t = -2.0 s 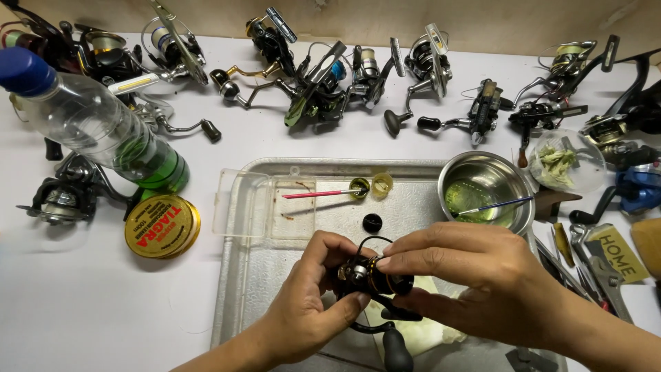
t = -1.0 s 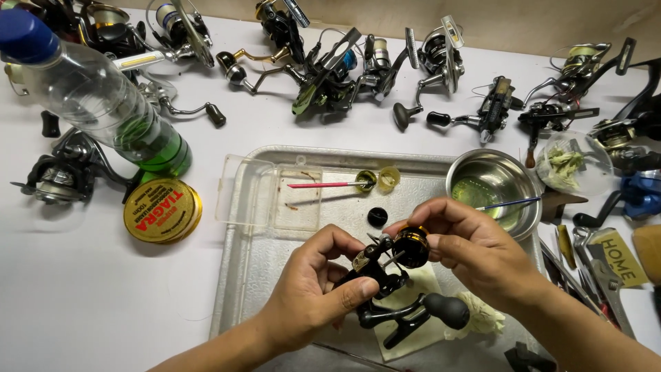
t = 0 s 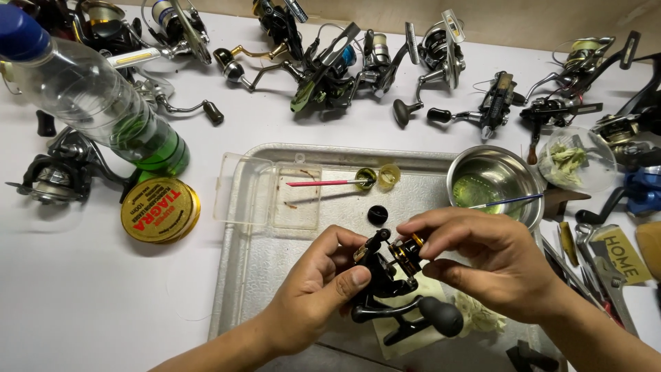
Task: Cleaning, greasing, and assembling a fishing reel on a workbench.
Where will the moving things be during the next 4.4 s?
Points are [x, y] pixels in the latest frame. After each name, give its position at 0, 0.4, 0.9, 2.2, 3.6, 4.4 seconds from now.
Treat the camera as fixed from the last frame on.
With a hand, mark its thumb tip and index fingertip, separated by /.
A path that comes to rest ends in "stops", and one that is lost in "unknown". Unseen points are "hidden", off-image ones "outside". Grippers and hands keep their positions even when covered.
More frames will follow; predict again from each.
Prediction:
black spinning reel body with handle: [374, 276] [366, 274] [368, 279] [340, 272] [340, 275] [349, 284]
black and gold reel spool: [410, 253] [400, 265] [400, 276] [361, 272] [427, 217] [414, 221]
left hand: [366, 272]/[370, 257] [359, 270]/[367, 256] [356, 270]/[368, 263] [350, 282]/[343, 253] [340, 246]/[342, 247] [364, 281]/[349, 258]
right hand: [429, 268]/[422, 258] [406, 293]/[407, 261] [408, 299]/[415, 285] [458, 234]/[446, 219] [424, 235]/[425, 210] [414, 275]/[416, 277]

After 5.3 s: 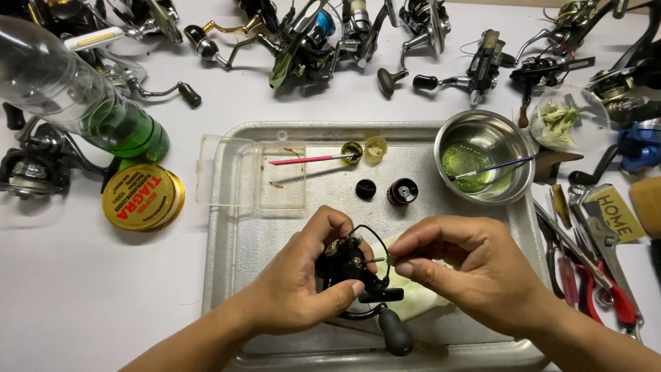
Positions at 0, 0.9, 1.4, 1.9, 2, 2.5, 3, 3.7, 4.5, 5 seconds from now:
black and gold reel spool: [403, 192] [403, 192] [403, 192] [399, 195] [399, 195] [405, 235] [393, 248] [386, 258] [372, 270] [375, 272]
left hand: [360, 284]/[347, 248] [359, 291]/[351, 251] [360, 290]/[353, 250] [347, 277]/[344, 244] [345, 273]/[343, 242] [354, 275]/[352, 237] [358, 274]/[352, 239] [358, 278]/[354, 244] [354, 288]/[354, 249] [357, 298]/[362, 255]
right hand: [399, 269]/[391, 253] [386, 272]/[374, 269] [375, 268]/[376, 247] [398, 209]/[393, 172] [406, 207]/[399, 181] [416, 242]/[403, 217] [404, 256]/[390, 233] [403, 273]/[388, 247] [379, 285]/[377, 261] [401, 217]/[424, 235]

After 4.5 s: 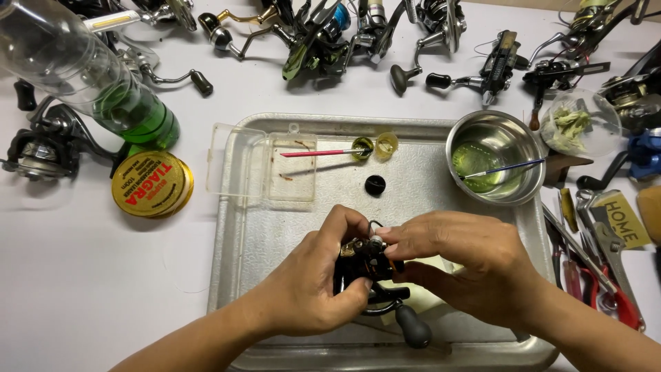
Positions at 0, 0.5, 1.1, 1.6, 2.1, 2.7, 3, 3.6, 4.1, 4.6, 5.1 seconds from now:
black spinning reel body with handle: [353, 265] [355, 267] [346, 260] [350, 249] [349, 251] [351, 254] stops
black and gold reel spool: [384, 262] [387, 265] [378, 258] [377, 245] [378, 246] [381, 251] [380, 253] [382, 252] stops
small black drag knob: [375, 185] [375, 185] [375, 189] [412, 238] [398, 244] [397, 248] [397, 249] [405, 251] [401, 250] [404, 248] [405, 256]
left hand: [364, 280]/[365, 242] [367, 290]/[373, 248] [378, 281]/[373, 252] [379, 261]/[361, 251] [381, 265]/[356, 254] [382, 271]/[357, 256] [384, 273]/[357, 257] [384, 271]/[361, 254] [386, 273]/[365, 258] [387, 272]/[385, 252] [386, 274]/[384, 254]
right hand: [389, 278]/[389, 254] [415, 211]/[435, 231] [382, 190]/[390, 191] [420, 249]/[406, 229] [406, 260]/[399, 238] [411, 258]/[403, 253] [405, 254]/[405, 247] [415, 253]/[414, 248] [410, 253]/[408, 247] [414, 251]/[413, 243] [414, 258]/[413, 252]

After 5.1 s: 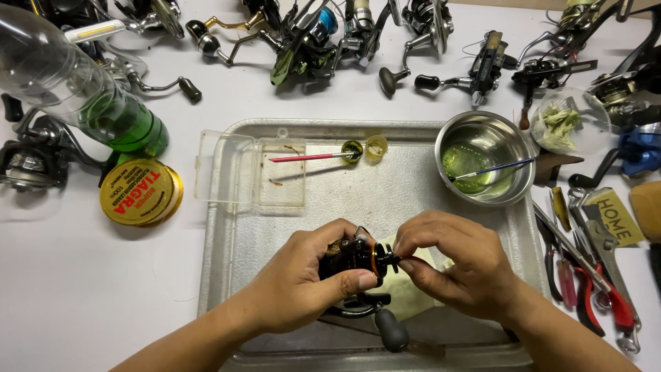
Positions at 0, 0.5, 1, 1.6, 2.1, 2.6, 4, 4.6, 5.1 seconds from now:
black spinning reel body with handle: [339, 262] [341, 263] [341, 264] [348, 273] [346, 278] [343, 276] [342, 273] [340, 270] [345, 274]
black and gold reel spool: [371, 259] [372, 261] [373, 261] [376, 268] [376, 274] [374, 272] [374, 273] [373, 270] [378, 278]
small black drag knob: [391, 258] [390, 258] [390, 259] [387, 266] [387, 272] [386, 272] [385, 276] [385, 271] [390, 278]
left hand: [373, 278]/[372, 257] [373, 276]/[371, 266] [372, 279]/[371, 258] [379, 289]/[376, 252] [378, 293]/[376, 262] [377, 289]/[376, 266] [370, 280]/[377, 267] stops
right hand: [401, 260]/[400, 254] [409, 263]/[401, 258] [398, 263]/[398, 254] [392, 266]/[400, 261] [389, 265]/[396, 269] [395, 275]/[399, 272] [389, 295]/[385, 263] [392, 280]/[389, 265] [396, 275]/[402, 274]

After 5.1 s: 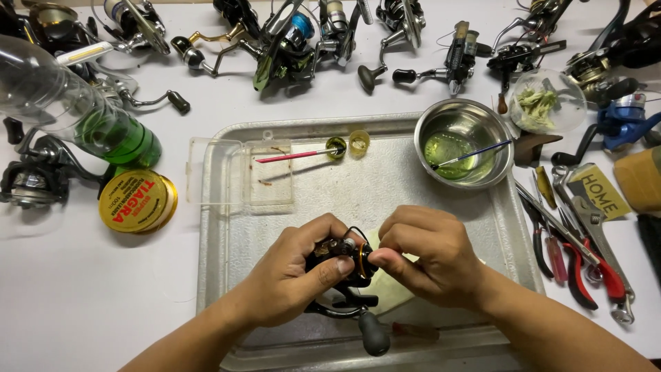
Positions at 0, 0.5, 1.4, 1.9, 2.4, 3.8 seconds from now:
black spinning reel body with handle: [328, 260] [326, 261] [325, 258] [325, 257] [326, 257] [311, 237]
black and gold reel spool: [359, 261] [356, 259] [355, 256] [355, 253] [357, 254] [324, 211]
small black drag knob: [370, 260] [366, 259] [365, 254] [365, 251] [366, 252] [327, 204]
left hand: [351, 261]/[356, 254] [347, 256]/[352, 253] [346, 254]/[353, 250] [345, 252]/[351, 246] [348, 253]/[350, 248] [299, 212]/[320, 208]
right hand: [374, 256]/[383, 257] [373, 258]/[382, 256] [372, 262]/[375, 247] [371, 255]/[380, 250] [373, 253]/[383, 255] [386, 249]/[362, 243]

